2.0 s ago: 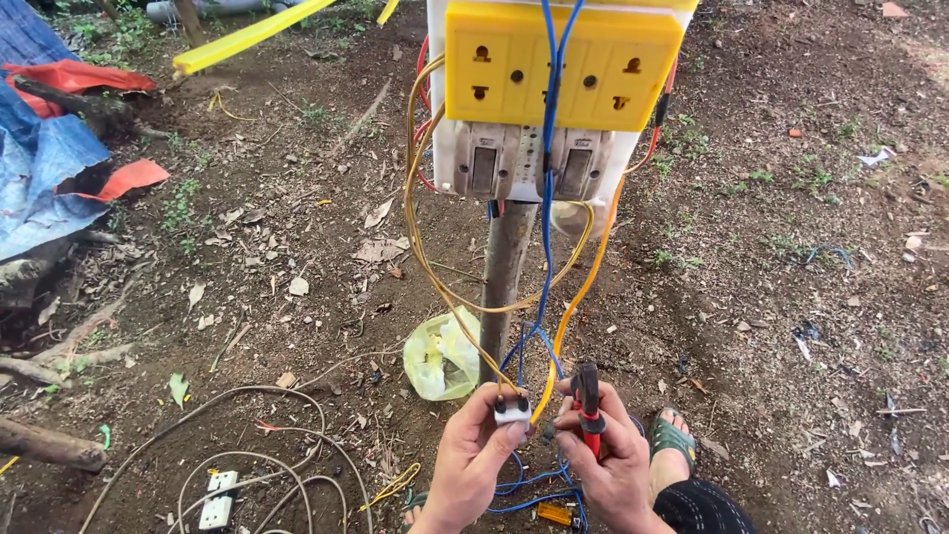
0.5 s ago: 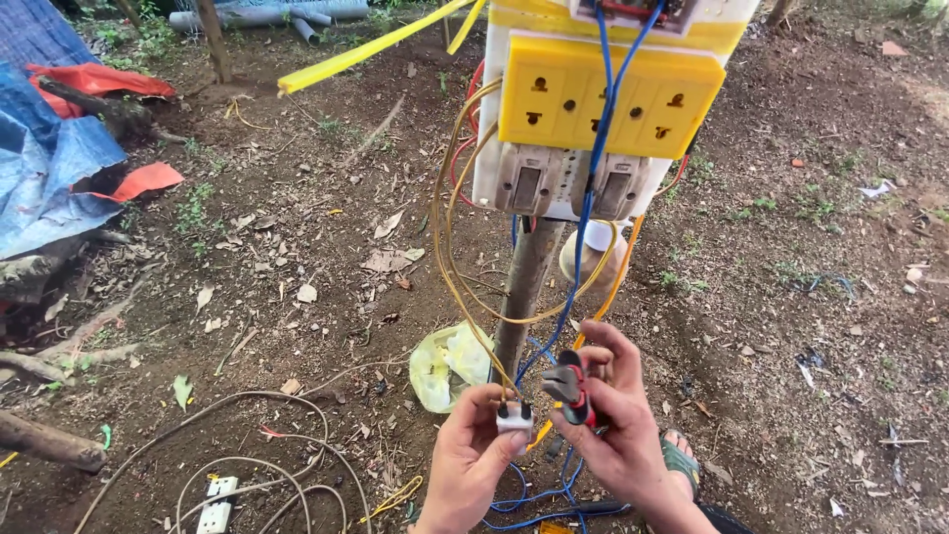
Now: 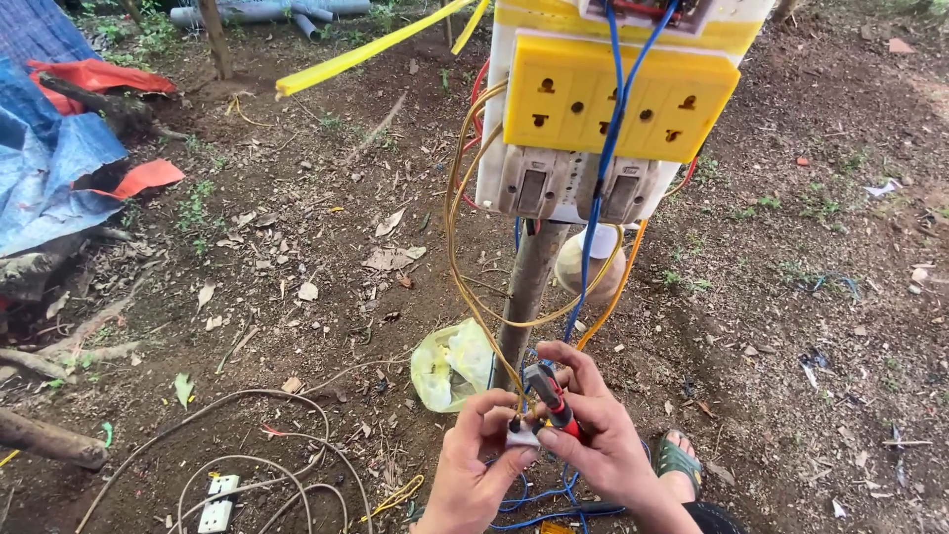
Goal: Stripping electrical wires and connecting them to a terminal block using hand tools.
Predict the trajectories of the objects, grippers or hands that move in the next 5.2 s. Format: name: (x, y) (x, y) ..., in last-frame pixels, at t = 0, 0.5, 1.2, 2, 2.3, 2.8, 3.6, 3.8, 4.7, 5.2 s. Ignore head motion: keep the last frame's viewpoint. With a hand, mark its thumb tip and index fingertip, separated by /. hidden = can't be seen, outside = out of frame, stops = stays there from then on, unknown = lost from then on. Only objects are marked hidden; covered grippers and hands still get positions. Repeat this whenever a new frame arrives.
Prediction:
red-handled pliers: (553, 400) (564, 398) (606, 384) (585, 399) (601, 400) (572, 403) (550, 410) stops
small white plug with yellow wires: (520, 435) (524, 430) (522, 418) (508, 412) (497, 411) (483, 412) (481, 421) (482, 422) (481, 412) (481, 405)
left hand: (534, 451)/(515, 405) (537, 441)/(512, 390) (533, 431)/(509, 385) (523, 425)/(507, 393) (509, 424)/(497, 394) (497, 426)/(489, 387) (488, 439)/(486, 396) (489, 439)/(488, 397) (493, 425)/(487, 386) (493, 418)/(483, 380)
right hand: (541, 437)/(531, 424) (541, 429)/(535, 413) (580, 421)/(563, 396) (568, 428)/(568, 417) (586, 422)/(581, 411) (577, 414)/(579, 421) (562, 421)/(549, 413) (563, 416)/(552, 405) (576, 412)/(558, 413) (573, 409)/(561, 417)

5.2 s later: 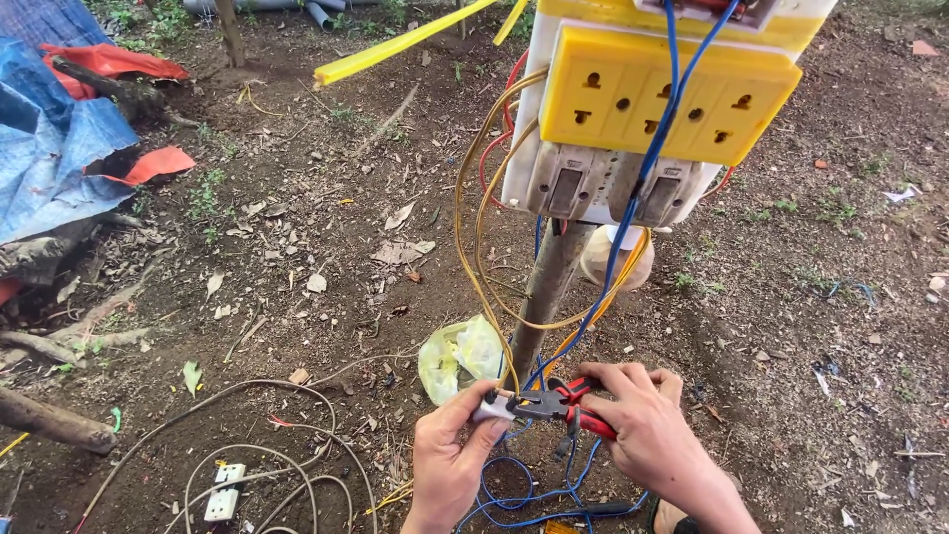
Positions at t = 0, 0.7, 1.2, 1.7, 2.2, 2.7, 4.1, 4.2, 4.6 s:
small white plug with yellow wires: (495, 406) (496, 403) (490, 399) (485, 390) (498, 399) (502, 393) stops
left hand: (507, 420)/(499, 381) (508, 411)/(496, 390) (503, 402)/(491, 388) (497, 397)/(481, 374) (509, 397)/(499, 381) (507, 412)/(507, 369) (516, 411)/(515, 373) (516, 412)/(515, 373) (511, 407)/(507, 368)
right hand: (587, 412)/(575, 420) (578, 419)/(569, 406) (560, 431)/(560, 425) (587, 455)/(569, 423) (570, 457)/(562, 438) (572, 450)/(566, 437) (578, 464)/(570, 437) stops

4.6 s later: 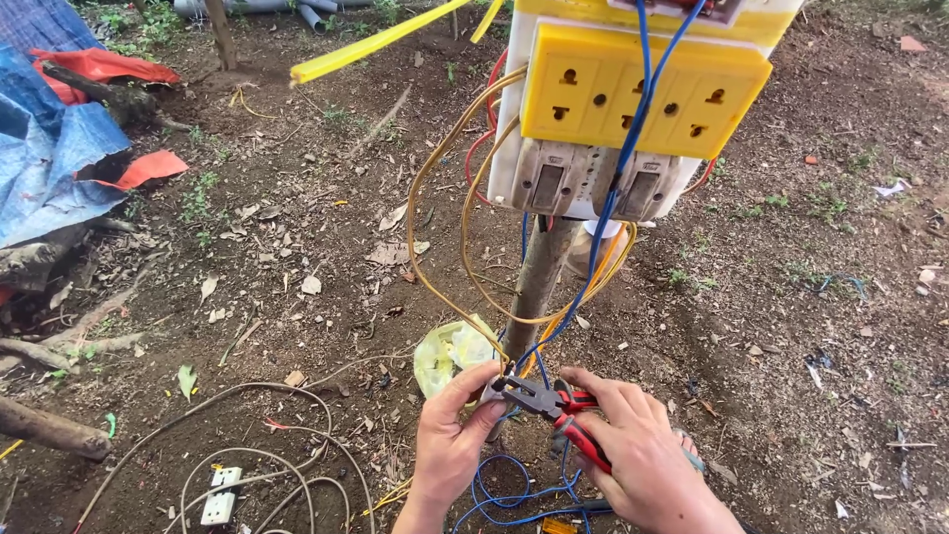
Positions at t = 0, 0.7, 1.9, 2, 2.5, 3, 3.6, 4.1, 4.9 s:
red-handled pliers: (560, 409) (558, 412) (553, 408) (553, 408) (550, 407) (553, 407) (544, 407) (555, 409) (536, 400)
small white plug with yellow wires: (497, 389) (493, 391) (492, 387) (491, 388) (489, 386) (483, 378) (481, 384) (484, 378) (507, 420)
left hand: (502, 404)/(497, 365) (505, 402)/(503, 372) (504, 400)/(497, 360) (503, 401)/(500, 366) (501, 397)/(494, 363) (486, 392)/(482, 368) (487, 396)/(485, 367) (486, 393)/(483, 370) (495, 424)/(498, 404)
right hand: (573, 457)/(563, 427) (577, 466)/(563, 431) (568, 460)/(559, 427) (566, 460)/(559, 425) (557, 464)/(555, 428) (559, 459)/(551, 415) (557, 447)/(552, 419) (559, 451)/(555, 417) (507, 430)/(517, 408)

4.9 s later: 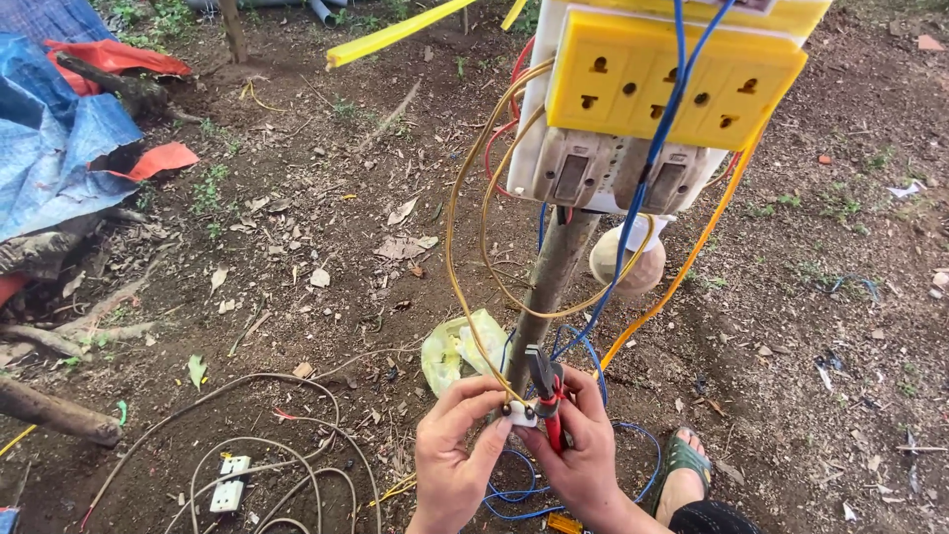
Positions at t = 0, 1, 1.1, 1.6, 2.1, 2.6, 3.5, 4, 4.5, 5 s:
red-handled pliers: (547, 395) (551, 396) (552, 396) (554, 401) (543, 408) (553, 400) (569, 387) (675, 422) (672, 484) (665, 470)
small white plug with yellow wires: (519, 414) (529, 422) (531, 424) (534, 426) (520, 421) (528, 423) (534, 399) (533, 377) (527, 354) (527, 354)
left hand: (509, 417)/(512, 398) (514, 418)/(521, 414) (518, 422)/(524, 415) (523, 426)/(519, 414) (502, 408)/(498, 409) (518, 431)/(534, 403) (533, 413)/(535, 382) (541, 387)/(542, 363) (508, 380)/(495, 341) (556, 278)/(518, 215)
right hand: (518, 425)/(529, 402) (526, 431)/(530, 404) (526, 432)/(528, 403) (529, 432)/(534, 410) (521, 437)/(528, 425) (522, 438)/(523, 410) (536, 421)/(538, 396) (627, 432)/(638, 410) (622, 499)/(639, 472) (631, 468)/(655, 460)

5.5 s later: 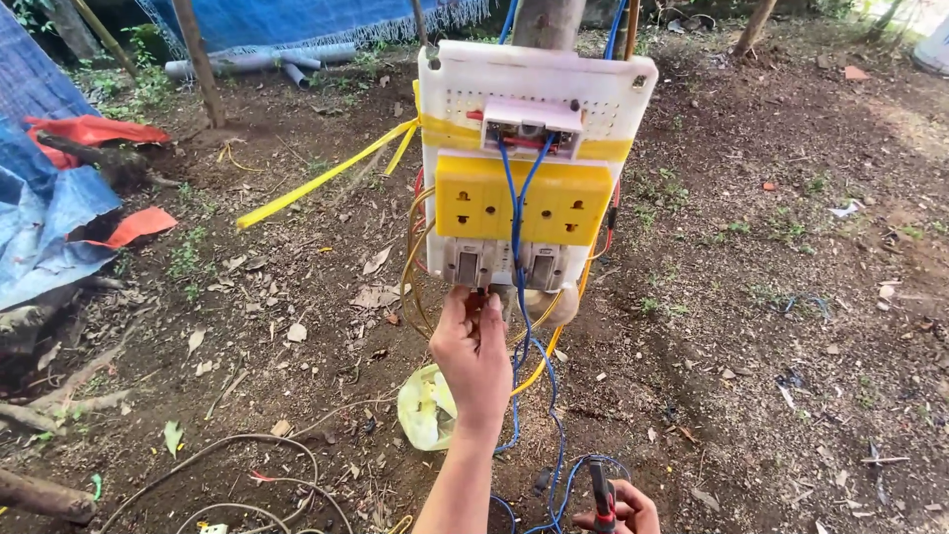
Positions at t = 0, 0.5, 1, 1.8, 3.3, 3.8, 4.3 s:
red-handled pliers: (602, 506) (602, 504) (600, 499) (610, 477) hidden hidden (601, 467)
left hand: (494, 299)/(487, 283) (491, 299)/(491, 289) (511, 319)/(509, 307) (403, 418)/(427, 423) (509, 376)/(506, 339) (439, 385)/(440, 366) (465, 405)/(472, 397)
right hand: (573, 515)/(598, 503) (573, 516)/(596, 501) (593, 505)/(593, 492) (564, 488)/(585, 456) unknown

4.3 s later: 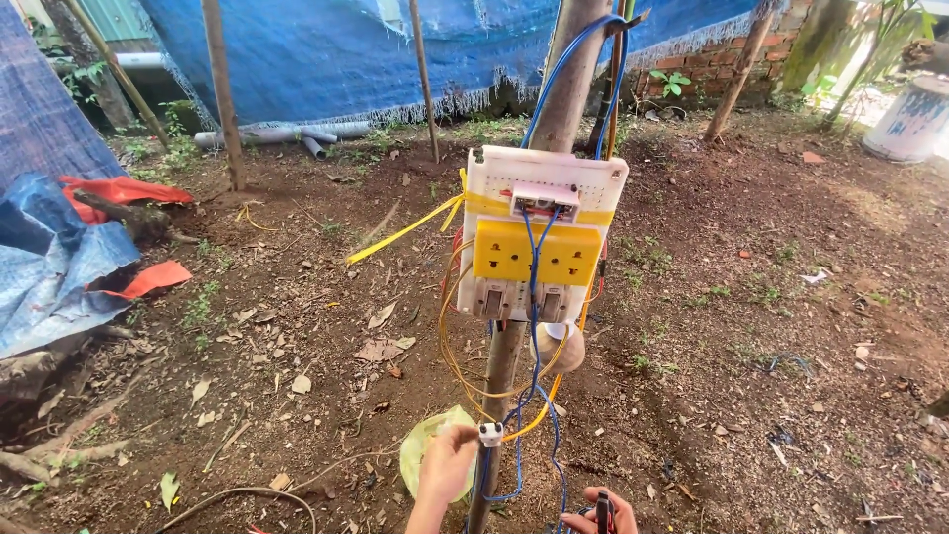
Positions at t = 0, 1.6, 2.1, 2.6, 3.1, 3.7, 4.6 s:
red-handled pliers: (603, 515) (633, 516) (583, 454) (560, 452) (629, 461) (715, 489) (729, 508)
long blue wire: (531, 392) (517, 394) (536, 408) (540, 413) (566, 418) (591, 435) (690, 400)
left hand: (475, 444)/(481, 437) (428, 398)/(426, 388) (455, 370)/(458, 358) (460, 367)/(464, 360) (451, 429)/(452, 432) (403, 329)/(417, 340) (426, 400)/(428, 391)
right hand: (563, 515)/(581, 493) (589, 510)/(610, 494) (572, 443)/(578, 421) (555, 435)/(554, 421) (586, 437)/(603, 409) (644, 454)/(643, 434) (776, 513)/(767, 488)

